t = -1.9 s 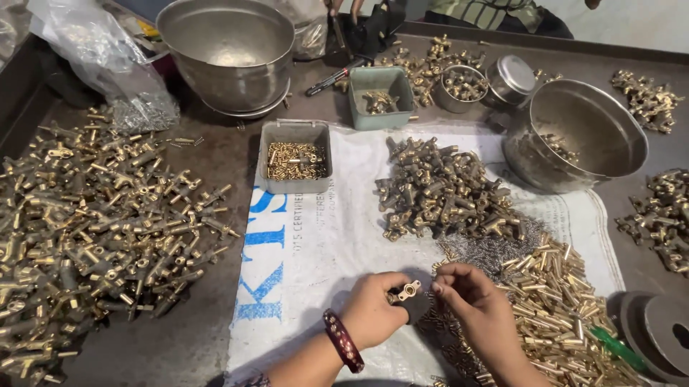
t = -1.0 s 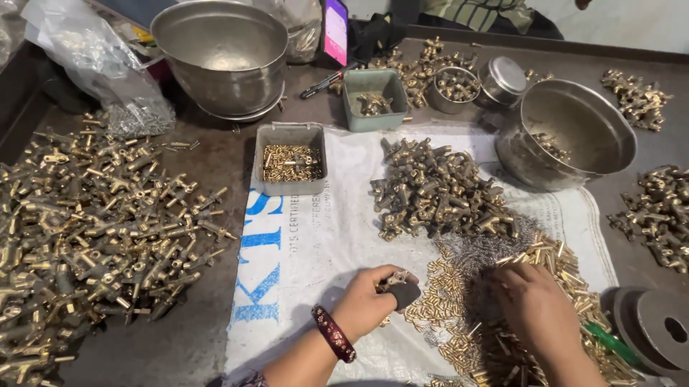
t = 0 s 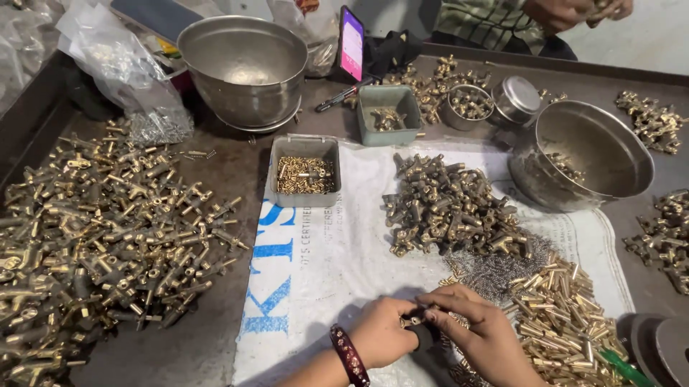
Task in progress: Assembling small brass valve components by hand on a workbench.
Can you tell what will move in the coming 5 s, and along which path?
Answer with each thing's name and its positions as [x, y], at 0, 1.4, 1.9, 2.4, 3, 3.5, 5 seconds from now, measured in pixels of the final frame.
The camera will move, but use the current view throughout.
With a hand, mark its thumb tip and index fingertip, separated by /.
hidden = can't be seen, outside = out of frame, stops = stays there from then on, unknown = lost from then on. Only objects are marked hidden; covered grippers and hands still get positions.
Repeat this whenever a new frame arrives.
bunch of brass valve bodies: [410, 321] [403, 337] [396, 334] [397, 317] [394, 317] [394, 325] [156, 229]
left hand: [421, 334]/[422, 324] [424, 334]/[430, 336] [422, 303]/[430, 320] [408, 281]/[419, 307] [399, 275]/[414, 303] [398, 285]/[412, 292] [171, 249]/[145, 225]
right hand: [432, 320]/[422, 304] [431, 315]/[426, 306] [507, 275]/[505, 258] [476, 291]/[475, 281] [449, 287]/[456, 278] [416, 318]/[421, 304] [468, 345]/[476, 339]

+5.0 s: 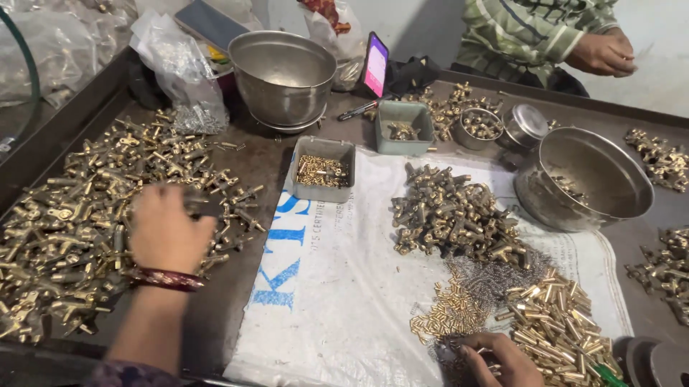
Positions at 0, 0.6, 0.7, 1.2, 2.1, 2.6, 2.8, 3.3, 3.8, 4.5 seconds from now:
bunch of brass valve bodies: hidden hidden hidden hidden [413, 275] [433, 306] [433, 301] [432, 308] [435, 314] [426, 319]
left hand: [202, 221]/[183, 196] [366, 321]/[367, 298] [383, 331]/[397, 310] [436, 303]/[438, 297] [418, 295]/[424, 281] [427, 321]/[441, 302] [425, 322]/[435, 312] [427, 325]/[448, 313] [434, 330]/[443, 314] [434, 294]/[444, 309]
right hand: [463, 351]/[471, 347] [450, 357]/[454, 351] [448, 359]/[453, 353] [516, 253]/[515, 240] [446, 305]/[449, 293] [455, 321]/[451, 307] [468, 338]/[454, 302] [525, 316]/[535, 304] [470, 305]/[468, 288] [470, 297]/[473, 273]

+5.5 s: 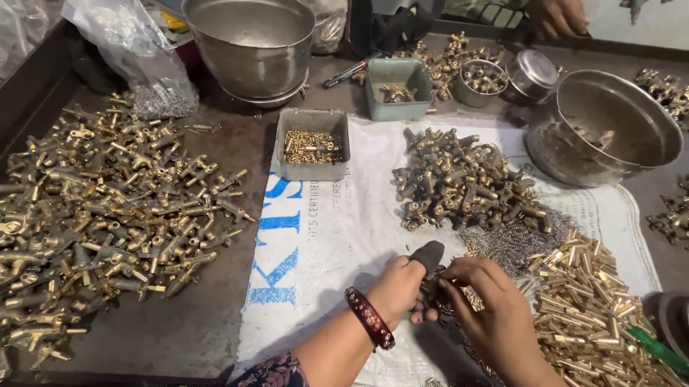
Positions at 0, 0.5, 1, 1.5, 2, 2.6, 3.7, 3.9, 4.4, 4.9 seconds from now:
bunch of brass valve bodies: [430, 288] [441, 299] [434, 266] [412, 245] [446, 283] [435, 264] [443, 307] [425, 281] [422, 281] [426, 296]
left hand: [436, 248]/[441, 284] [453, 261]/[455, 301] [436, 289]/[438, 250] [427, 254]/[436, 237] [447, 305]/[463, 286] [451, 273]/[454, 262] [459, 285]/[468, 296] [439, 243]/[445, 273] [421, 237]/[436, 279] [439, 248]/[445, 279]
right hand: [447, 288]/[453, 276] [528, 215]/[540, 202] [474, 251]/[486, 240] [442, 293]/[434, 271] [467, 289]/[467, 280] [527, 289]/[535, 279] [484, 289]/[486, 255] [479, 259]/[478, 247] [463, 263]/[465, 254] [448, 292]/[452, 278]

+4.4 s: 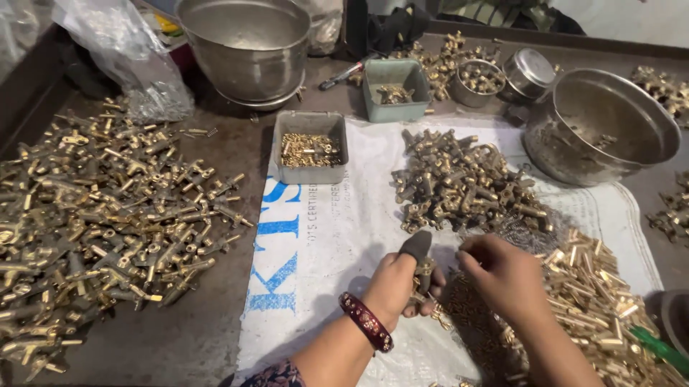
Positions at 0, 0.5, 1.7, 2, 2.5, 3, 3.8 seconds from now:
bunch of brass valve bodies: [422, 282] [427, 297] [403, 245] [422, 262] [430, 281] [440, 281] [427, 317]
left hand: [420, 238]/[436, 280] [438, 248]/[445, 279] [424, 241]/[419, 240] [434, 271]/[436, 253] [437, 296]/[445, 282] [446, 295]/[455, 279] [457, 292]/[457, 307]
right hand: [463, 262]/[464, 253] [449, 293]/[452, 278] [426, 301]/[427, 278] [457, 279]/[455, 261] [457, 289]/[446, 278] [535, 275]/[537, 255] [469, 300]/[470, 286]

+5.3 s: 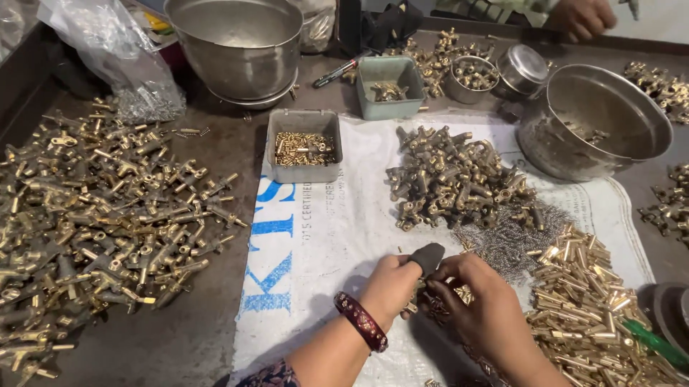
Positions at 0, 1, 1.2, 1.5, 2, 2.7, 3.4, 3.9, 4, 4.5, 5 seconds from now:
bunch of brass valve bodies: [417, 296] [430, 276] [417, 273] [386, 246] [392, 245] [418, 262] [432, 283] [443, 290] [441, 289] [434, 279] [436, 290]
left hand: [433, 251]/[434, 278] [436, 284]/[449, 265] [435, 275]/[441, 262] [396, 229]/[398, 219] [412, 243]/[411, 225] [436, 267]/[438, 252] [439, 299]/[444, 290] [451, 305]/[450, 282] [443, 302]/[458, 279] [450, 290]/[451, 273] [443, 306]/[457, 290]
right hand: [440, 288]/[443, 275] [499, 235]/[502, 215] [512, 237]/[513, 222] [411, 276]/[409, 247] [445, 251]/[443, 233] [466, 291]/[468, 276] [496, 290]/[502, 273] [490, 289]/[490, 271] [483, 289]/[483, 270] [539, 259]/[536, 245] [545, 266]/[548, 249]

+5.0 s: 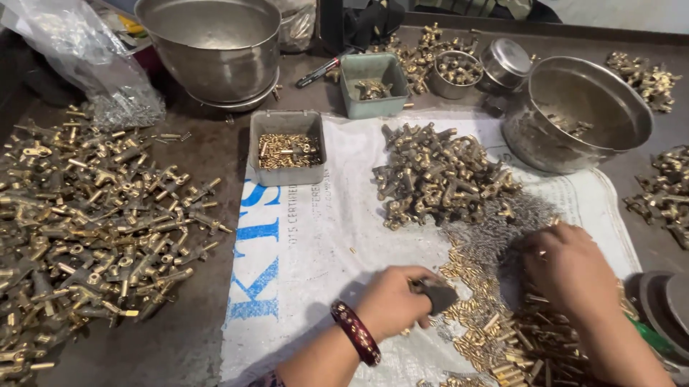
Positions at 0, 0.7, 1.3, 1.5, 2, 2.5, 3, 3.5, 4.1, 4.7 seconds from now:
bunch of brass valve bodies: [423, 288] [429, 294] [420, 299] [416, 301] [409, 306] [406, 306] [414, 314] [409, 275] [409, 292] [430, 266]
left hand: [430, 304]/[445, 287] [431, 314]/[439, 299] [450, 358]/[473, 352] [455, 372]/[469, 370] [421, 255]/[436, 274] [418, 257]/[425, 275] [431, 270]/[445, 277] [437, 277]/[430, 272] [431, 275]/[441, 270] [430, 289]/[432, 264]
right hand: [531, 259]/[533, 242] [462, 289]/[452, 273] [382, 261]/[370, 241] [356, 257]/[347, 247] [457, 264]/[454, 251] [433, 292]/[438, 276] [451, 280]/[453, 274] [479, 219]/[485, 211] [461, 272]/[459, 246] [471, 274]/[472, 253]

